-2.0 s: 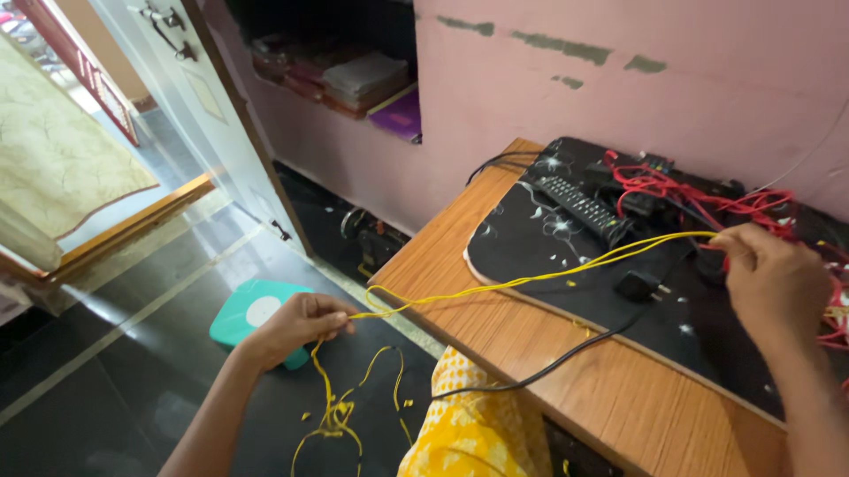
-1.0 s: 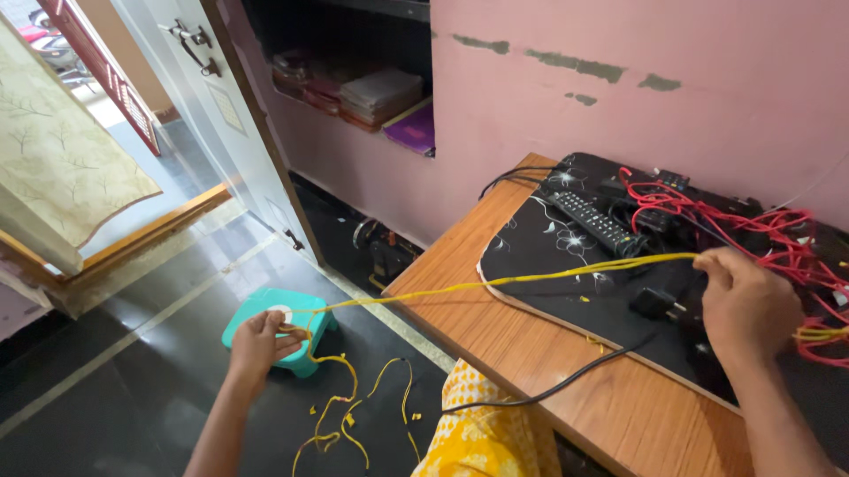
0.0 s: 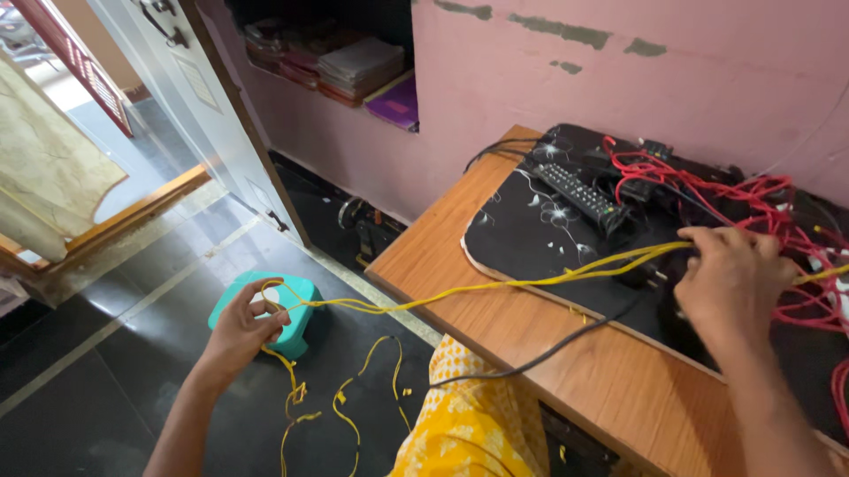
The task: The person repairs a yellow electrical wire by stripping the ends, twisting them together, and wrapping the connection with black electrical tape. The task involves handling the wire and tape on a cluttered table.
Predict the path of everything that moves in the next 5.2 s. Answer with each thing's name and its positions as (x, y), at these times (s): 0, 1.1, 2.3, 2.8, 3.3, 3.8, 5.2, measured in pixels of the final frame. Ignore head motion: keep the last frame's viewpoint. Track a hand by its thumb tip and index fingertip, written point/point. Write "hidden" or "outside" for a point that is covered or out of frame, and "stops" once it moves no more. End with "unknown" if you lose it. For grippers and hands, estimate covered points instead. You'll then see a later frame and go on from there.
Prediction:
yellow electrical wire: (511, 284) (475, 295) (443, 312) (380, 275) (407, 275) (485, 258) (534, 281)
left hand: (286, 317)/(283, 285) (291, 313)/(271, 273) (245, 362)/(244, 359) (239, 264)/(238, 257) (234, 219)/(239, 207) (242, 222)/(245, 220) (290, 287)/(297, 279)
right hand: (691, 262)/(683, 238) (536, 305)/(543, 302) (546, 297)/(551, 298) (414, 291)/(408, 248) (441, 296)/(440, 288) (596, 280)/(603, 278) (717, 286)/(715, 280)

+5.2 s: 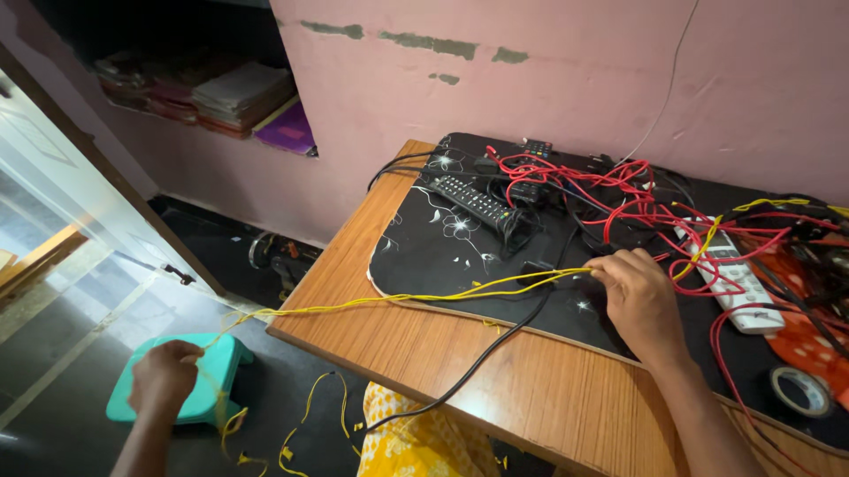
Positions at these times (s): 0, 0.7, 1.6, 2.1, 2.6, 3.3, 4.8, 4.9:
yellow electrical wire: (444, 297) (452, 303) (487, 260) (534, 218) (533, 214) (522, 207) stops
black electrical tape roll: (800, 391) (800, 391) (800, 391) (800, 391) (792, 388) (571, 301) (441, 271) (439, 269)
left hand: (189, 360)/(197, 349) (329, 307)/(334, 299) (432, 270)/(433, 264) (444, 264)/(449, 256) (432, 267)/(440, 256) (423, 266)/(428, 256) (431, 260)/(434, 260) (429, 258)/(431, 260)
right hand: (595, 271)/(592, 266) (593, 272)/(592, 269) (610, 265)/(606, 256) (633, 299)/(641, 276) (788, 407)/(794, 399) (586, 312)/(582, 308) (474, 273)/(472, 259) (466, 278)/(466, 260)

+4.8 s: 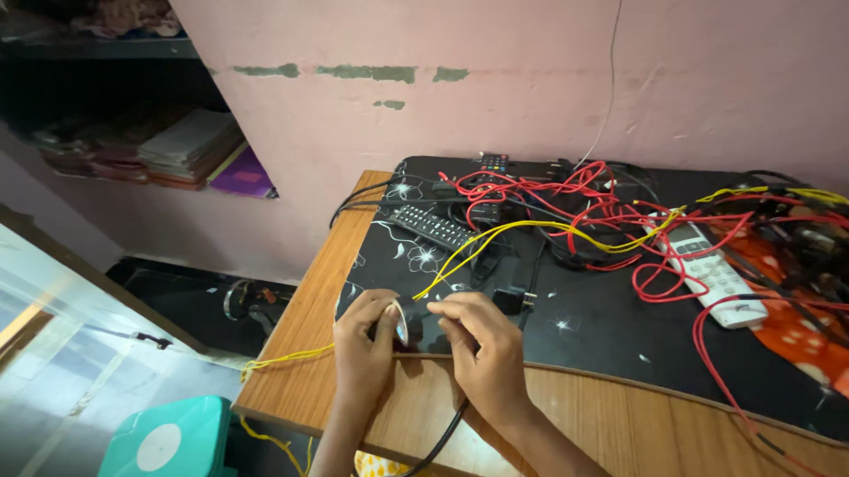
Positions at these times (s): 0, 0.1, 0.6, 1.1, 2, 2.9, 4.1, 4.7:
yellow electrical wire: (488, 233) (488, 232) (496, 237) (517, 235) (467, 264) (473, 261) (450, 293) (455, 295)
black electrical tape roll: (406, 322) (403, 320) (416, 327) (429, 330) (459, 349) (421, 356) (399, 371) (389, 375)
left hand: (395, 306)/(400, 304) (393, 304)/(396, 306) (404, 309)/(406, 312) (412, 314)/(413, 314) (393, 341)/(389, 319) (386, 347)/(398, 326) (366, 348)/(377, 341) (358, 353)/(370, 345)
right hand: (441, 320)/(436, 306) (433, 327)/(429, 309) (429, 327)/(434, 319) (445, 297)/(442, 297) (459, 339)/(439, 328) (415, 382)/(423, 366) (464, 301)/(450, 286) (487, 288)/(471, 285)

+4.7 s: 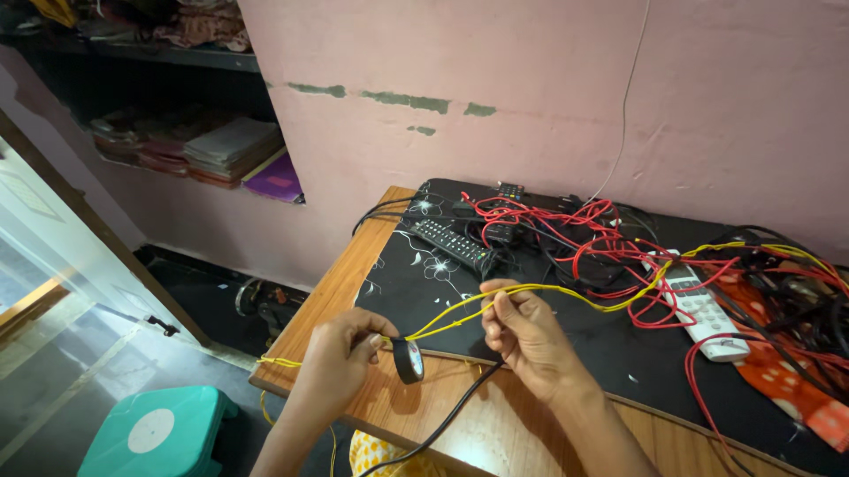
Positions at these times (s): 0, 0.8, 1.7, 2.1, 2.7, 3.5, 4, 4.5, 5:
yellow electrical wire: (471, 299) (471, 301) (520, 304) (527, 304) (497, 277) (502, 263) (517, 302) (503, 271) (500, 287)
black electrical tape roll: (407, 359) (422, 357) (418, 371) (410, 369) (391, 316) (421, 329) (441, 338) stops
left hand: (381, 339)/(392, 334) (388, 339)/(398, 329) (382, 368)/(395, 350) (384, 366)/(394, 349) (382, 328)/(380, 335) (400, 314)/(405, 312) (417, 338)/(429, 328) (409, 320)/(413, 316) (413, 319)/(420, 311)
right hand: (500, 296)/(486, 293) (509, 281)/(497, 287) (378, 324)/(401, 345) (389, 352)/(403, 358) (384, 323)/(390, 266) (444, 354)/(426, 358) (489, 296)/(438, 316) (480, 325)/(459, 335) (449, 349)/(440, 353)

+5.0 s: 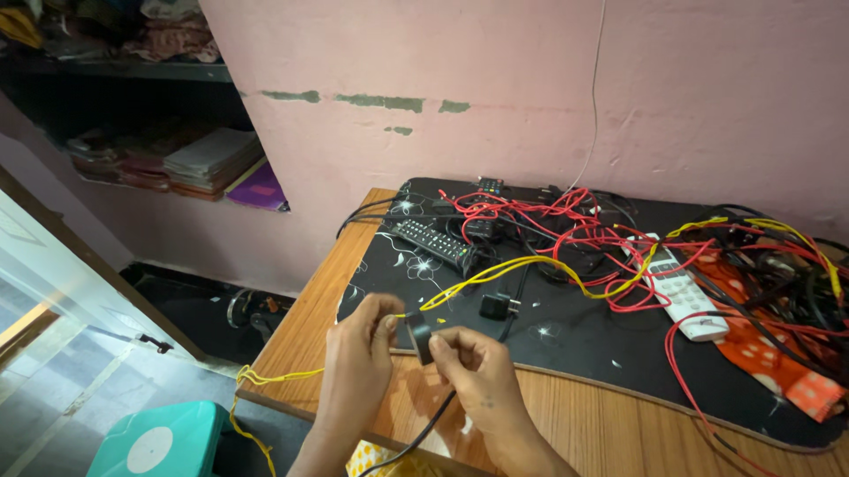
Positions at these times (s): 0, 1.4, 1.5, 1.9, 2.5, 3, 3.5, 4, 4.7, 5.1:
yellow electrical wire: (478, 278) (498, 354) (500, 349) (503, 346) (501, 341) (491, 310) (493, 323) (493, 321) (503, 337) (498, 326)
black electrical tape roll: (421, 338) (418, 340) (422, 334) (430, 327) (430, 325) (424, 330) (414, 335) (410, 357) (438, 370) (435, 367)
left hand: (392, 318)/(399, 308) (399, 348)/(405, 336) (398, 352)/(404, 339) (403, 343)/(401, 334) (408, 340)/(405, 335) (397, 329)/(379, 304) (391, 323)/(379, 312) (392, 321)/(378, 311) (387, 336)/(398, 336) (409, 343)/(411, 318)
right hand: (433, 344)/(424, 349) (412, 367)/(420, 348) (416, 364)/(424, 344) (429, 351)/(427, 341) (427, 353)/(429, 333) (416, 356)/(426, 336) (410, 359)/(424, 344) (403, 380)/(417, 369) (452, 389)/(439, 377) (440, 386)/(434, 371)

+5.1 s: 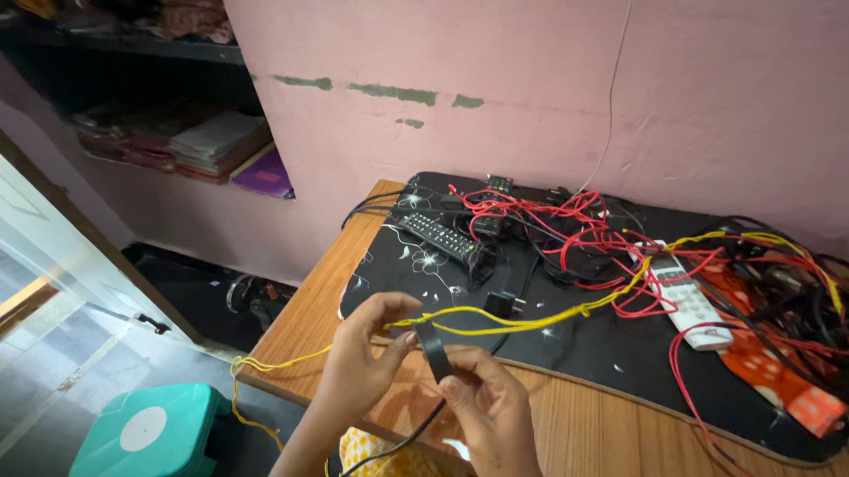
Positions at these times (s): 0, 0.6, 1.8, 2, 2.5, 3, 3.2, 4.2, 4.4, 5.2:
yellow electrical wire: (501, 322) (502, 333) (484, 344) (483, 337) (475, 329) (465, 326) (440, 310) (463, 330) stops
black electrical tape roll: (436, 359) (431, 367) (436, 382) (437, 380) (435, 383) (441, 370) (446, 367) (413, 343) (412, 349) (403, 365)
left hand: (411, 334)/(415, 309) (408, 335)/(423, 338) (414, 360)/(426, 350) (411, 355)/(415, 349) (401, 329)/(410, 329) (394, 354)/(412, 305) (372, 343)/(378, 321) (375, 347)/(378, 343) (374, 348)/(381, 336) (374, 336)/(385, 334)
right hand: (441, 378)/(435, 364) (444, 404)/(443, 381) (461, 412)/(448, 396) (457, 415)/(449, 393) (440, 404)/(436, 394) (445, 392)/(444, 382) (452, 388)/(446, 376) (419, 358)/(412, 353) (417, 362)/(410, 356) (407, 393)/(402, 381)

